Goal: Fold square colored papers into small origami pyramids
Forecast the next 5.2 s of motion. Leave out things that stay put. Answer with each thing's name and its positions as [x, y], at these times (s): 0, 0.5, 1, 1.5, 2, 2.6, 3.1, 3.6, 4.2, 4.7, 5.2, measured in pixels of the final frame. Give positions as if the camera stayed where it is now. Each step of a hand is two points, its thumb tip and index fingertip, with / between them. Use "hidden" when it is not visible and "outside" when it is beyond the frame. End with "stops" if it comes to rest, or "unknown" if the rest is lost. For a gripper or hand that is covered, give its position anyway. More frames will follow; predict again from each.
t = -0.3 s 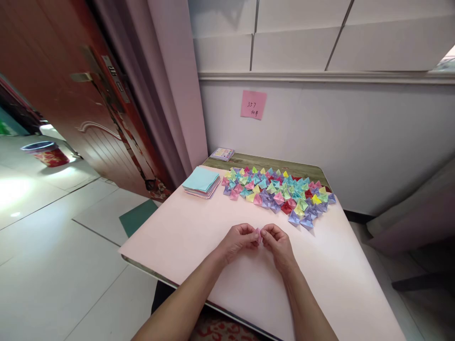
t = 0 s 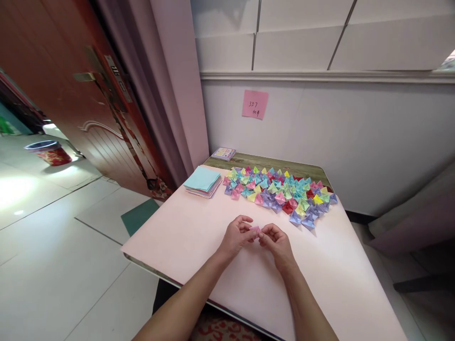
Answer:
left hand: [260, 233]/[253, 224] [263, 233]/[257, 232] [264, 235]/[261, 242] [263, 234]/[261, 237] [261, 230]/[261, 235] [261, 234]/[261, 234] [261, 232]/[257, 230] [257, 234]/[251, 240] [229, 211]/[228, 221] [248, 232]/[251, 233] [249, 232]/[250, 234]
right hand: [260, 234]/[263, 234] [262, 232]/[262, 230] [262, 233]/[262, 234] [263, 235]/[263, 234] [267, 237]/[261, 235] [260, 234]/[257, 228] [260, 232]/[258, 232] [257, 235]/[256, 238] [275, 227]/[273, 223] [253, 233]/[251, 231] [256, 233]/[255, 237]

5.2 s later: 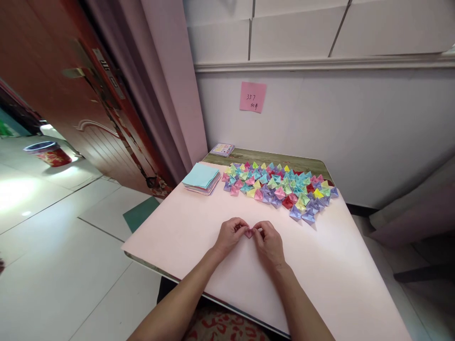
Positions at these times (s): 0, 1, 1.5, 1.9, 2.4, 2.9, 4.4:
pink origami pyramid: [250, 233] [249, 230] [251, 232] [252, 231] [254, 230] [252, 231] [253, 219]
left hand: [248, 227]/[249, 229] [243, 232]/[248, 233] [247, 230]/[248, 233] [247, 231]/[248, 234] [249, 230]/[250, 234] [251, 230]/[250, 233] [246, 217]/[248, 214]
right hand: [255, 229]/[254, 232] [260, 233]/[255, 232] [260, 234]/[254, 231] [255, 231]/[258, 237] [255, 231]/[255, 233] [259, 228]/[253, 232] [258, 220]/[258, 223]

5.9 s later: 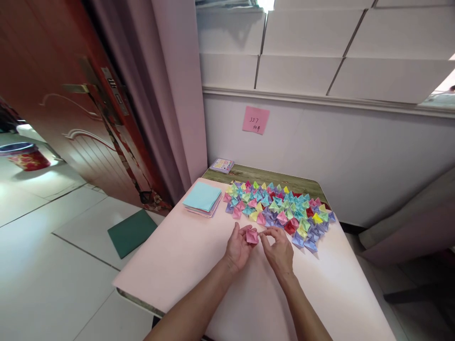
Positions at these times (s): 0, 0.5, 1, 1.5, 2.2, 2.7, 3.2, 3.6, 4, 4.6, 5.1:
pink origami pyramid: [252, 237] [254, 239] [304, 204] hidden hidden hidden hidden hidden hidden hidden hidden
light blue paper sheet: [203, 196] [203, 196] [203, 196] [203, 196] [203, 196] [203, 197] [208, 196] [254, 253] [253, 250] stops
left hand: [238, 222]/[250, 226] [244, 226]/[255, 230] [247, 249]/[244, 233] [248, 248]/[246, 234] [207, 210]/[206, 207] [204, 207]/[205, 206] [211, 212]/[215, 212] [237, 265]/[244, 267] [238, 261]/[241, 247] [241, 248]/[238, 237] [256, 274]/[260, 260]
right hand: [262, 233]/[262, 236] [258, 239]/[257, 242] [304, 202]/[306, 205] [300, 197]/[302, 203] [274, 257]/[272, 257] [273, 259]/[272, 258] [274, 258]/[272, 257] [275, 268]/[268, 243] [267, 262]/[265, 260] [267, 252]/[273, 243] [266, 252]/[272, 242]

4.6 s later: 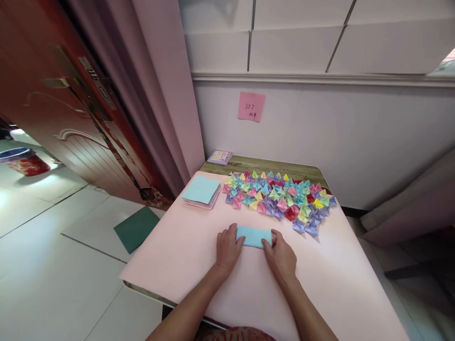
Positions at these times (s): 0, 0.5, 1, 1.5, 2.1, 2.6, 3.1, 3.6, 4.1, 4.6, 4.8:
light blue paper sheet: [254, 237] [254, 237] [252, 237] [252, 236] [254, 232] [257, 221] [264, 225] [269, 225] [275, 221] [281, 224] [273, 236]
left hand: [242, 237]/[238, 227] [257, 261]/[261, 247] [258, 266]/[261, 248] [256, 266]/[261, 248] [253, 258]/[256, 247] [258, 225]/[260, 232] [263, 230]/[267, 234] [256, 224]/[260, 235] [251, 220]/[259, 231] [246, 220]/[249, 227] [273, 243]/[275, 246]
right hand: [267, 240]/[273, 231] [267, 239]/[273, 230] [266, 240]/[268, 234] [263, 239]/[269, 236] [264, 231]/[267, 237] [272, 224]/[269, 222] [279, 227]/[284, 241] [284, 226]/[293, 246] [288, 225]/[293, 243] [296, 230]/[297, 246] [288, 238]/[286, 247]

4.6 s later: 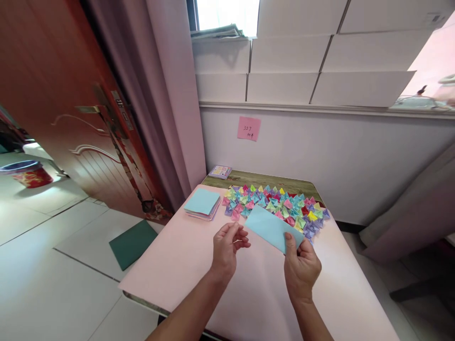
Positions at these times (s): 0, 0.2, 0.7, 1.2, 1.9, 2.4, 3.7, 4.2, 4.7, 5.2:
light blue paper sheet: [274, 229] [266, 238] [267, 265] [272, 263] [276, 263] [270, 263] [275, 258] [277, 276] stops
left hand: [243, 225]/[246, 233] [267, 245]/[270, 250] [271, 274]/[271, 272] [277, 272]/[276, 267] [275, 280]/[282, 278] [279, 286]/[280, 279] [279, 286]/[273, 290] [260, 258]/[276, 287] [268, 267]/[265, 271] [273, 281]/[268, 269]
right hand: [287, 235]/[289, 251] [280, 242]/[279, 251] [292, 277]/[285, 270] [297, 294]/[292, 272] [299, 287]/[301, 285] [290, 285]/[296, 288] [278, 266]/[280, 270] [281, 279]/[280, 276] [290, 299]/[287, 278] [291, 297]/[286, 281]

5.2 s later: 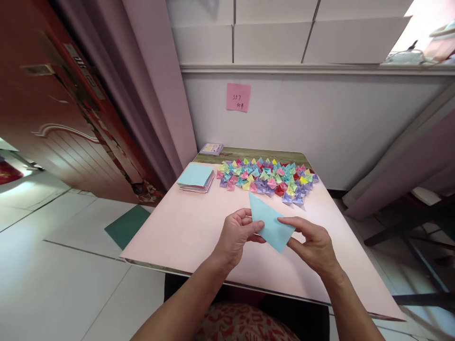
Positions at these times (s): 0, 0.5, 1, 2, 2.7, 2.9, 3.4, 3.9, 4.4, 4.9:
light blue paper sheet: [270, 222] [274, 216] [269, 229] [272, 242] [263, 212] [264, 212] [266, 210] [266, 209] [256, 226] [256, 225]
left hand: [266, 222]/[261, 217] [264, 231]/[263, 208] [267, 227]/[269, 229] [272, 228]/[268, 237] [259, 217]/[256, 220] [262, 218]/[257, 221] [256, 213]/[256, 217] [263, 222]/[265, 226] [245, 241]/[252, 226] [248, 235]/[250, 234]
right hand: [283, 235]/[278, 222] [288, 228]/[286, 225] [290, 218]/[281, 209] [275, 220]/[273, 222] [303, 203]/[288, 204] [283, 216]/[274, 216] [272, 225]/[273, 219] [269, 220]/[269, 228] [268, 230]/[263, 232] [264, 235]/[262, 235]

